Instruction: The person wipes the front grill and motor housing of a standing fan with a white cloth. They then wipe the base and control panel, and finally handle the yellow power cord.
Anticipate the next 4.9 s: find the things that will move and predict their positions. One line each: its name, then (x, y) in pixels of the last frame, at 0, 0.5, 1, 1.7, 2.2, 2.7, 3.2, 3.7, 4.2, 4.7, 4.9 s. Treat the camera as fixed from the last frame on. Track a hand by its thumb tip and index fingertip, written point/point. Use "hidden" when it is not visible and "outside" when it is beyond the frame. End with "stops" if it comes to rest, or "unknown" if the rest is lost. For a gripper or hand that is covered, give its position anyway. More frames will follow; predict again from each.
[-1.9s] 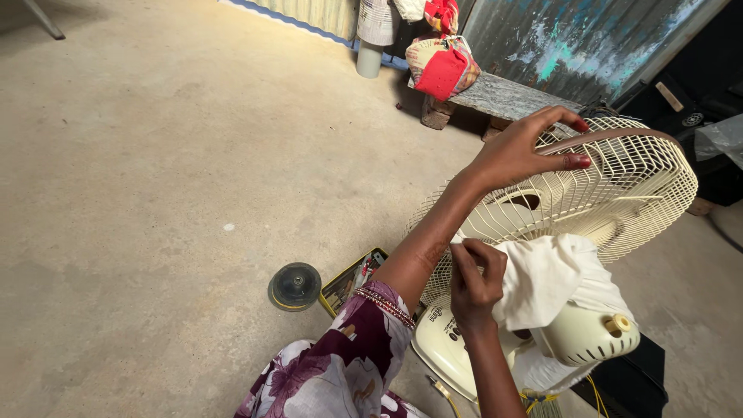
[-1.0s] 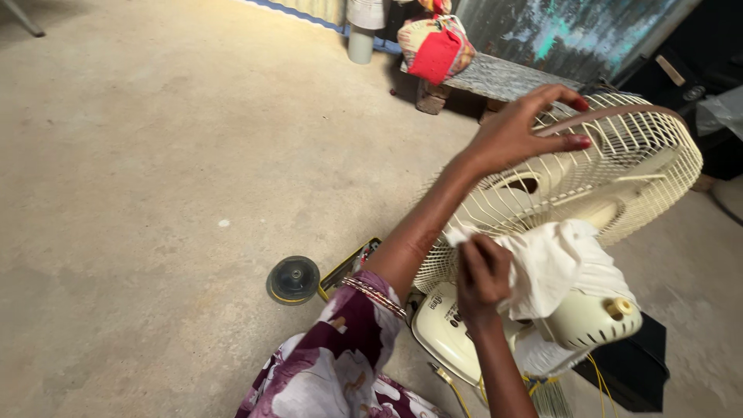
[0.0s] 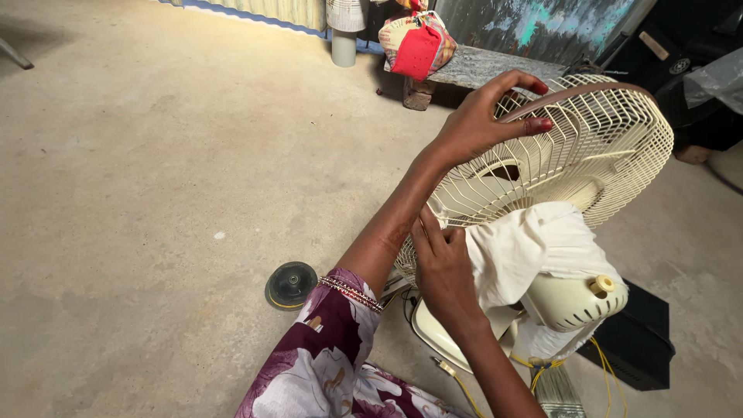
white cloth: (529, 247) (538, 245) (541, 249) (529, 251) (542, 246) (544, 248) (554, 246) (566, 243) (578, 246) (570, 240) (567, 240)
left hand: (550, 134)/(542, 94) (551, 132)/(543, 94) (555, 131)/(544, 93) (551, 131)/(542, 94) (552, 130)/(542, 92) (548, 157)/(537, 96) (554, 155)/(542, 92) stops
right hand: (431, 258)/(416, 218) (444, 257)/(450, 233) (447, 263)/(463, 244) (417, 264)/(416, 252) (455, 258)/(456, 250) (470, 256)/(470, 249) (481, 237)/(481, 229) (496, 238)/(503, 225) (530, 218)/(534, 209) (514, 226)/(521, 216) (500, 223)/(505, 215)

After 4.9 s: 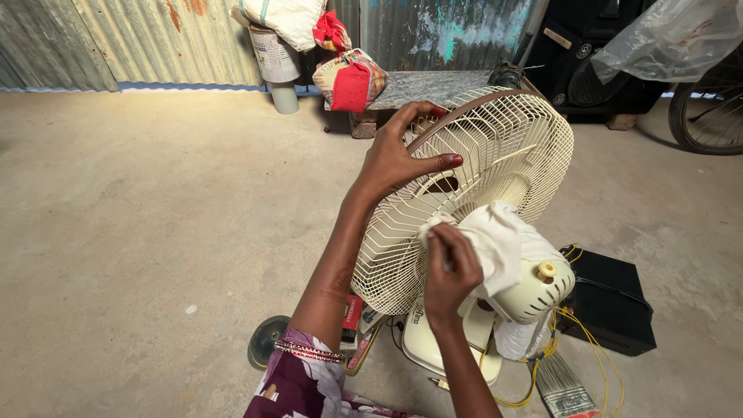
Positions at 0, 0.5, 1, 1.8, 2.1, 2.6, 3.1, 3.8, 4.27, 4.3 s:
white cloth: (495, 240) (496, 239) (500, 243) (508, 244) (496, 245) (550, 250) (565, 248) (557, 332) (553, 340) (553, 341)
left hand: (461, 170)/(441, 116) (461, 169)/(439, 114) (459, 169)/(439, 114) (459, 171)/(439, 118) (463, 161)/(442, 116) (470, 190)/(465, 138) (479, 193)/(461, 143) (484, 192)/(463, 146) stops
right hand: (434, 237)/(436, 229) (431, 241)/(432, 230) (442, 231)/(445, 216) (458, 231)/(460, 217) (439, 256)/(439, 247) (512, 182)/(521, 173) (492, 209)/(490, 202) (499, 209)/(497, 203) (508, 198)/(507, 187) (507, 200)/(506, 189)

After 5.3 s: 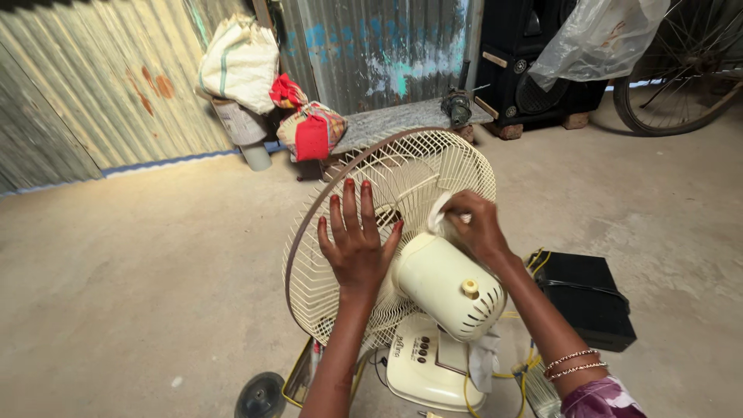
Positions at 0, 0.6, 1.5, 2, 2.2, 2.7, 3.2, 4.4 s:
white cloth: (483, 354) (484, 354) (500, 203) (500, 228) (499, 215) (503, 236) (499, 185) (503, 244)
left hand: (400, 220)/(364, 186) (401, 223)/(364, 186) (429, 190)/(417, 140) stops
right hand: (448, 212)/(441, 207) (454, 198)/(457, 190) (433, 156)/(434, 126) (426, 207)/(442, 160) (424, 169)/(445, 124) (455, 206)/(446, 181) (445, 143)/(442, 124) (439, 228)/(453, 177)

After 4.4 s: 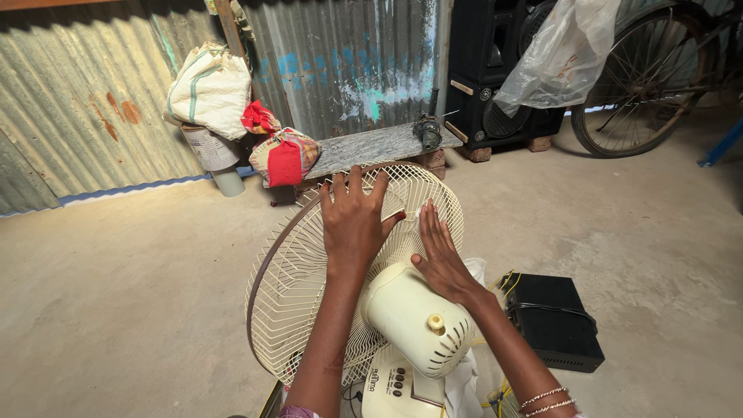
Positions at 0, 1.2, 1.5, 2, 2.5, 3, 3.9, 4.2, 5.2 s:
white cloth: (474, 273) (470, 265) (449, 269) (458, 272) (471, 358) (477, 368) (476, 369) (471, 375) (459, 390)
right hand: (410, 258)/(423, 206) (415, 245)/(433, 200) (437, 188)/(442, 164) (430, 198)/(454, 168) (418, 233)/(445, 193) (425, 247)/(442, 200) (442, 232)/(457, 199) (434, 245)/(453, 214) (400, 251)/(402, 242)

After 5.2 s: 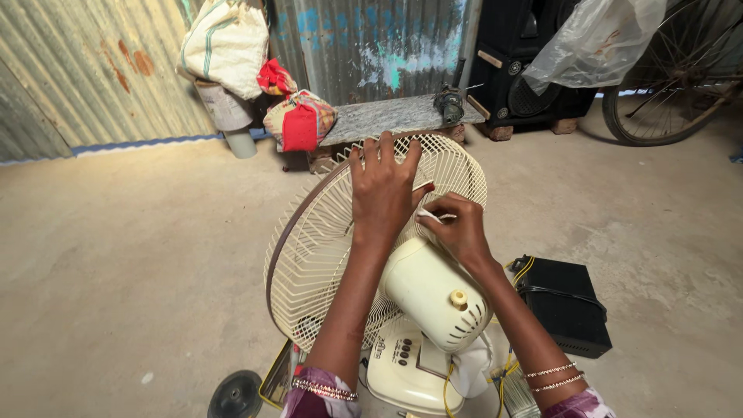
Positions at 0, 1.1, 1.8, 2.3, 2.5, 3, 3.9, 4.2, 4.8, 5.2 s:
white cloth: (472, 362) (455, 365) (447, 370) (427, 260) (442, 368) (459, 283) (457, 357) (467, 302) (446, 310) (452, 296)
left hand: (430, 190)/(411, 140) (426, 186)/(407, 139) (424, 186)/(406, 137) (422, 184)/(407, 137) (426, 187)/(407, 136) (447, 254)/(451, 241) (447, 262)/(446, 236) (451, 266)/(443, 236) (441, 264)/(442, 239) (442, 268)/(443, 240)
right hand: (422, 221)/(424, 213) (422, 233)/(421, 229) (412, 252)/(408, 236) (390, 303)/(382, 273) (418, 265)/(417, 242) (486, 299)/(471, 280) (469, 288)/(449, 268) (458, 321)/(459, 297) (454, 311)/(456, 302) (446, 300)/(451, 283)

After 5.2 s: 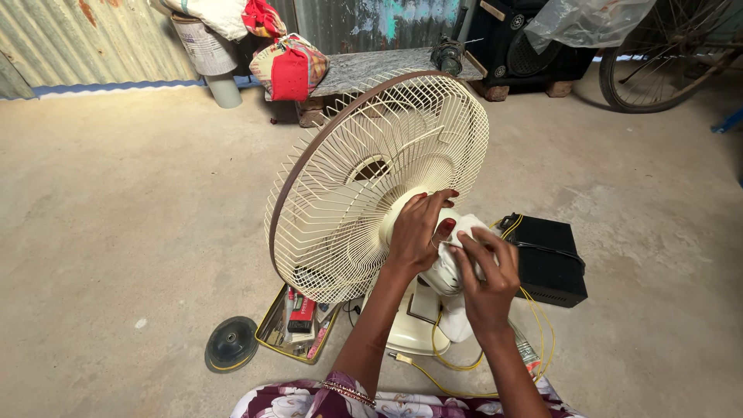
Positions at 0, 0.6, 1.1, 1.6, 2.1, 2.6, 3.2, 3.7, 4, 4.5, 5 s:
white cloth: (462, 246) (466, 246) (472, 262) (473, 286) (475, 282) (487, 274) (476, 271) (486, 285) (472, 304) (463, 297) (463, 292)
left hand: (457, 217)/(454, 191) (457, 216)/(455, 192) (464, 218)/(458, 199) (484, 244)/(460, 207) (486, 256)/(464, 211) (484, 255)/(463, 213) (476, 246)/(457, 192) (479, 252)/(457, 187) (477, 252)/(453, 179) stops
right hand: (455, 250)/(461, 233) (454, 244)/(454, 233) (444, 283)/(447, 274) (483, 260)/(491, 243) (491, 261)/(495, 241) (486, 280)/(490, 266) (493, 292)/(482, 243) (522, 280)/(479, 241) (465, 205)/(452, 200) (496, 227)/(456, 218) (518, 236)/(475, 229)

